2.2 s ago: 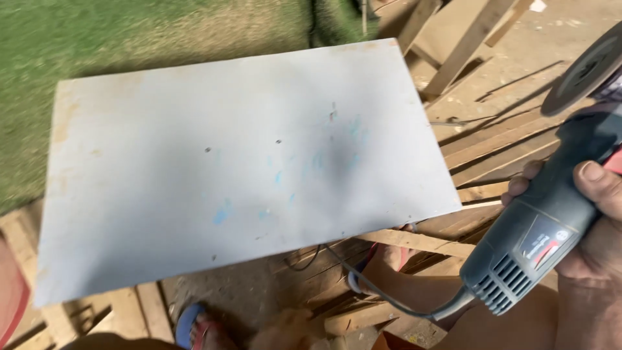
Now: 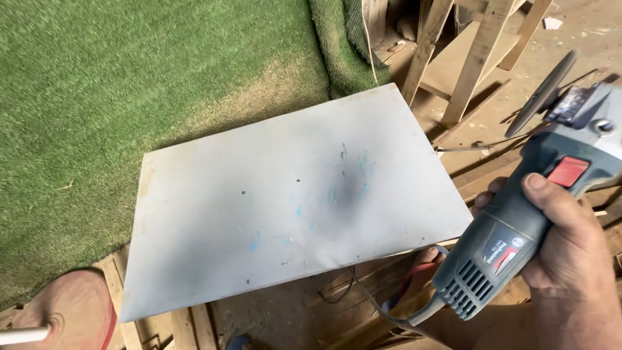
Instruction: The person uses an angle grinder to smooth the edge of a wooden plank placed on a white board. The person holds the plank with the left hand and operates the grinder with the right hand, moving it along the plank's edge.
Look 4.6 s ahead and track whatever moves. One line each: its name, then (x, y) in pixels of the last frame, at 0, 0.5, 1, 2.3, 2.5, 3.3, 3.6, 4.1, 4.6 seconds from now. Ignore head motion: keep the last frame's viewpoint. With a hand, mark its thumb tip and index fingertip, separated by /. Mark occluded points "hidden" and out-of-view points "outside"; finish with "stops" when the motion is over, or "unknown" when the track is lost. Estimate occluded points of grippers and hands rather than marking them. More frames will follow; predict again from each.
blue angle grinder: (539, 190) (522, 194) (501, 222) (293, 249) (287, 260) (309, 222) (275, 268) (307, 217) (281, 240)
long thin wooden plank: hidden hidden hidden (235, 275) (248, 280) (242, 287) (241, 289) (242, 290) (236, 291)
right hand: (531, 181)/(513, 181) (519, 181)/(514, 174) (521, 177)/(487, 188) (286, 274)/(313, 251) (280, 286)/(306, 259) (293, 243)/(322, 211) (271, 292)/(292, 259) (291, 239)/(320, 206) (273, 270)/(294, 233)

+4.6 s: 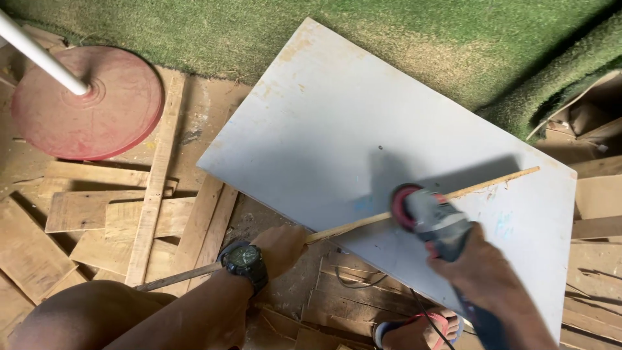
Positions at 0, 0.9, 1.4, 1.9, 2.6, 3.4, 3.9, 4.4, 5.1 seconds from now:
blue angle grinder: (449, 238) (450, 242) (519, 231) (442, 248) (524, 230) (558, 222) (515, 238) (563, 217) (552, 219)
long thin wooden plank: (338, 229) (323, 237) (316, 237) (316, 238) (317, 241) (321, 239) (315, 241) (317, 242) (313, 238)
left hand: (307, 246)/(297, 251) (295, 253)/(285, 255) (293, 253)/(281, 253) (282, 260)/(270, 263) (276, 266)/(263, 268) (275, 269)/(263, 268) (271, 267)/(266, 265) stops
right hand: (426, 259)/(459, 241) (425, 255)/(454, 237) (488, 236)/(527, 227) (422, 266)/(450, 247) (495, 237)/(526, 225) (526, 222)/(540, 223) (492, 248)/(513, 221) (533, 219)/(552, 214) (523, 222)/(547, 217)

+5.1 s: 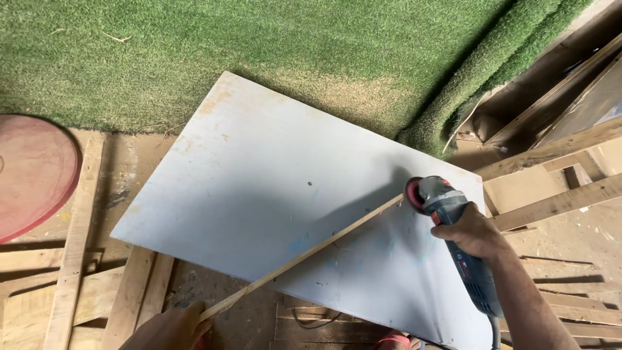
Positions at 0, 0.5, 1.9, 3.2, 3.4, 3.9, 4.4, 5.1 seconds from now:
blue angle grinder: (455, 227) (382, 258) (410, 242) (314, 293) (321, 286) (410, 248) (347, 278) (381, 273)
left hand: (212, 323)/(199, 329) (211, 322)/(198, 325) (215, 309)/(202, 317) (205, 312)/(214, 312) (210, 306)/(212, 314) (215, 303)/(208, 323) (210, 305)/(213, 310) (226, 310)/(216, 309)
right hand: (433, 233)/(452, 225) (372, 282)/(387, 256) (391, 257)/(420, 237) (297, 317)/(328, 286) (304, 313)/(332, 278) (386, 261)/(418, 241) (331, 305)/(356, 271) (358, 289)/(387, 265)

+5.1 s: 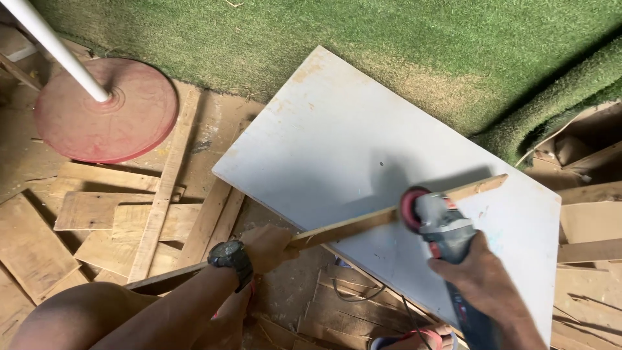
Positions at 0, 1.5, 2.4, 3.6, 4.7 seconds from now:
blue angle grinder: (455, 253) (481, 236) (530, 221) (442, 252) (438, 260)
long thin wooden plank: (321, 235) (314, 240) (333, 234) (315, 237) (300, 238)
left hand: (298, 254)/(288, 252) (299, 256)/(282, 257) (298, 255)/(284, 258) (280, 244)/(286, 253) (283, 235)/(280, 244)
right hand: (430, 262)/(460, 248) (456, 237)/(483, 230) (507, 212)/(518, 207) (421, 274)/(449, 254) (413, 277)/(436, 254)

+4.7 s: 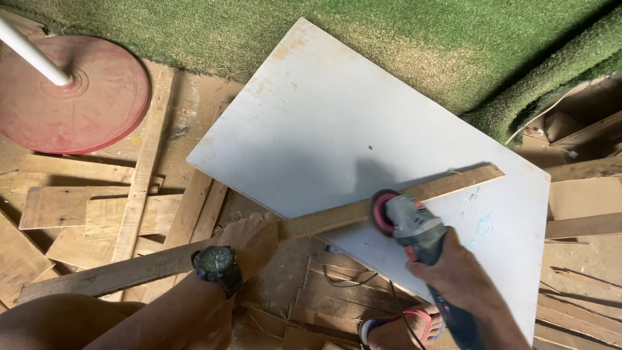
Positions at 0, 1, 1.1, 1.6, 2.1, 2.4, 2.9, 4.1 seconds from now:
blue angle grinder: (430, 248) (521, 215) (525, 215) (526, 208) (489, 230) (504, 231) (509, 225) (534, 216)
long thin wooden plank: (287, 229) (288, 232) (289, 233) (294, 232) (301, 213) (305, 225) (307, 225) (310, 229)
left hand: (268, 227)/(265, 236) (264, 238)/(261, 244) (261, 243)/(257, 248) (257, 247)/(253, 251) (252, 240)/(250, 239) (251, 250)/(248, 246) (250, 265)/(239, 250) (258, 265)/(240, 250)
right hand: (404, 267)/(427, 241) (497, 209)/(507, 208) (501, 209)/(510, 205) (502, 202)/(511, 201) (466, 228)/(492, 224) (476, 232)/(508, 231) (487, 225)/(514, 218) (510, 213)/(524, 204)

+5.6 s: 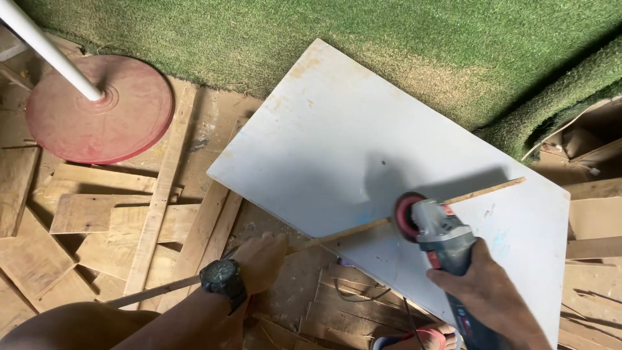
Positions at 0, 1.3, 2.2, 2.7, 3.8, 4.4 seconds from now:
blue angle grinder: (453, 260) (380, 267) (427, 255) (505, 239) (536, 231) (502, 247)
left hand: (276, 254)/(279, 258) (277, 253)/(277, 265) (278, 256)/(271, 270) (276, 260)/(273, 267) (280, 266)/(271, 271) (278, 271)/(268, 272)
right hand: (430, 272)/(458, 258) (360, 279)/(394, 268) (404, 270)/(431, 249) (477, 241)/(512, 233) (509, 229)/(522, 228) (480, 257)/(498, 236)

